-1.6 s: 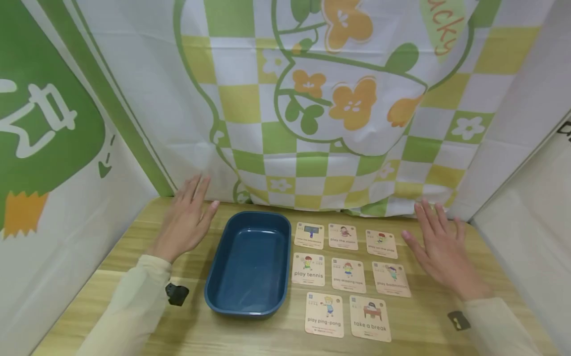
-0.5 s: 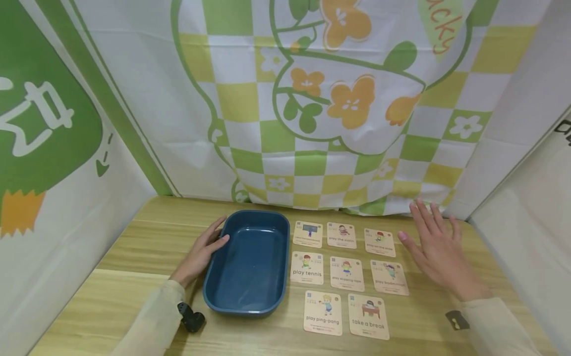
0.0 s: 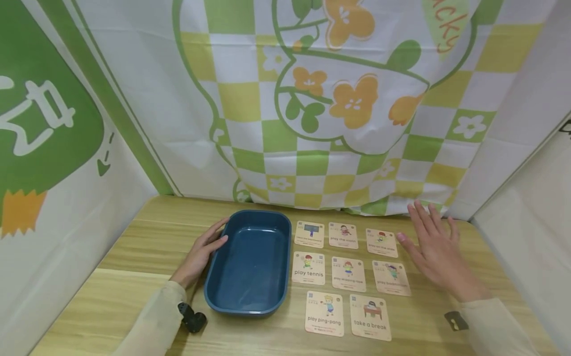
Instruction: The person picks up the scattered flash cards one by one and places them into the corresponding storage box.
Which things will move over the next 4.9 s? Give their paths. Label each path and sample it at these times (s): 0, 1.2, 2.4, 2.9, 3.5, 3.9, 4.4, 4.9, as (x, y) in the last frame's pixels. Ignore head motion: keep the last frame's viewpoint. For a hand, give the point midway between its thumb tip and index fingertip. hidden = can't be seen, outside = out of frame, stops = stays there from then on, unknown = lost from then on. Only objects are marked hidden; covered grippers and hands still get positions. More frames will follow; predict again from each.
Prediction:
right hand: (393, 219) (387, 257) (386, 275) (388, 276) (391, 272) (398, 268) (400, 267) (396, 261)

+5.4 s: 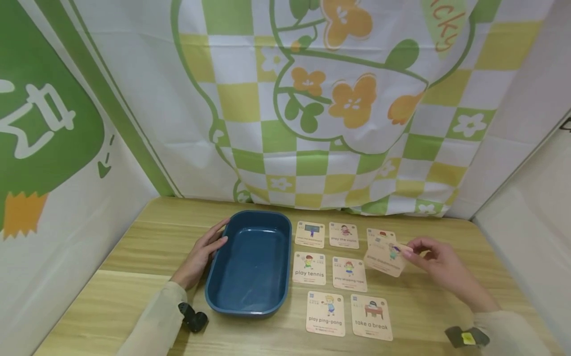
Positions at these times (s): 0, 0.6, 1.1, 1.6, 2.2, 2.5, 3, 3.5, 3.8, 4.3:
"play badminton" flash card: (386, 256) (366, 250) (341, 248) (316, 249) (290, 252) (282, 253) (267, 256) (263, 264) (265, 268) (265, 276)
right hand: (393, 250) (373, 244) (349, 244) (324, 243) (299, 245) (290, 246) (274, 248) (267, 256) (268, 260) (269, 260)

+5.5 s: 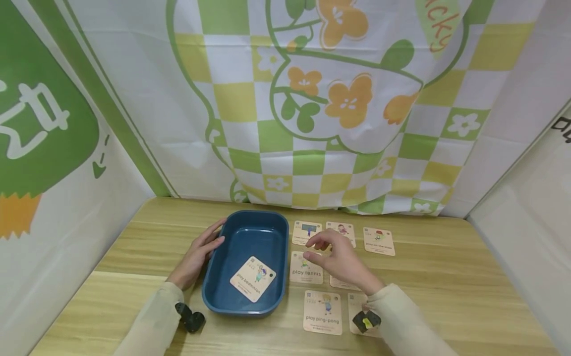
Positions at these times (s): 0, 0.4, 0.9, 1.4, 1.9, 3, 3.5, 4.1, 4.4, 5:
"play on the slide" flash card: (379, 241) (379, 241) (379, 241) (379, 241) (379, 241) (380, 241) (382, 242) (384, 242) (383, 241) (370, 231)
right hand: (297, 250) (319, 245) (346, 241) (362, 237) (372, 239) (377, 240) (385, 237) (388, 240) (387, 237) (376, 228)

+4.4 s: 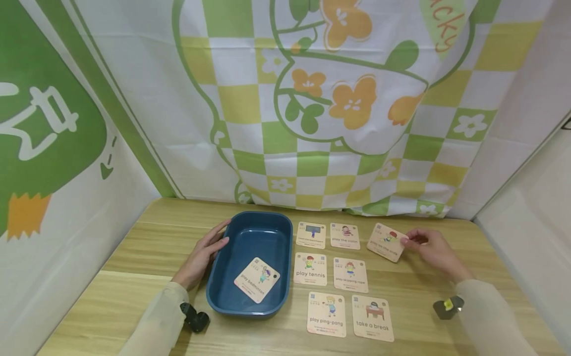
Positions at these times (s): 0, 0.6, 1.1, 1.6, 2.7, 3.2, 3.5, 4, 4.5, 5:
"play on the slide" flash card: (387, 242) (374, 233) (350, 230) (327, 234) (277, 249) (267, 261) (268, 265) (269, 268) (266, 271) (253, 276)
right hand: (391, 239) (381, 230) (358, 228) (336, 231) (287, 242) (276, 253) (276, 257) (273, 265) (275, 262) (281, 258)

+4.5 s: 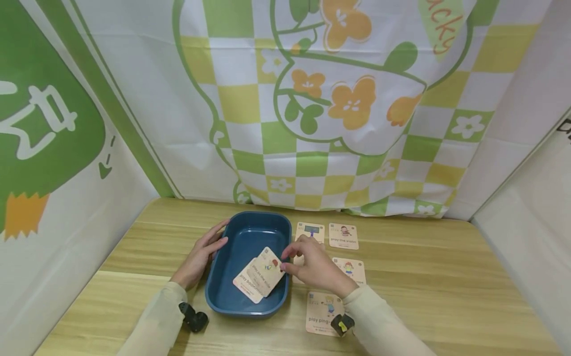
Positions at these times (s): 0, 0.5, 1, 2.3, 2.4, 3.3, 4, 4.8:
"play on the slide" flash card: (265, 271) (252, 276) stops
right hand: (274, 262) (280, 258) (294, 254) (356, 262) (359, 265) (370, 307) (373, 315) (374, 310)

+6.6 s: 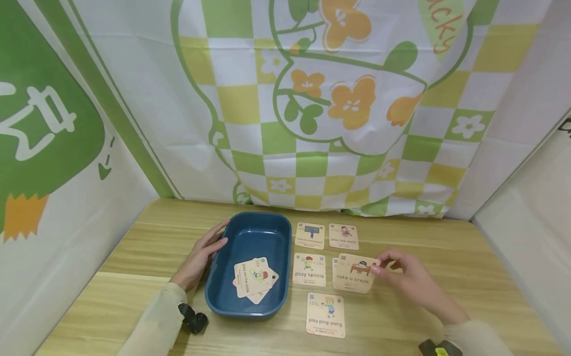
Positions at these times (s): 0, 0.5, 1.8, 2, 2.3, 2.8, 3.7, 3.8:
"take a break" flash card: (355, 273) (328, 260) (265, 266) (264, 273) (265, 278) stops
right hand: (362, 267) (336, 256) (275, 258) (273, 263) (272, 268) (272, 268) (307, 268) (312, 270)

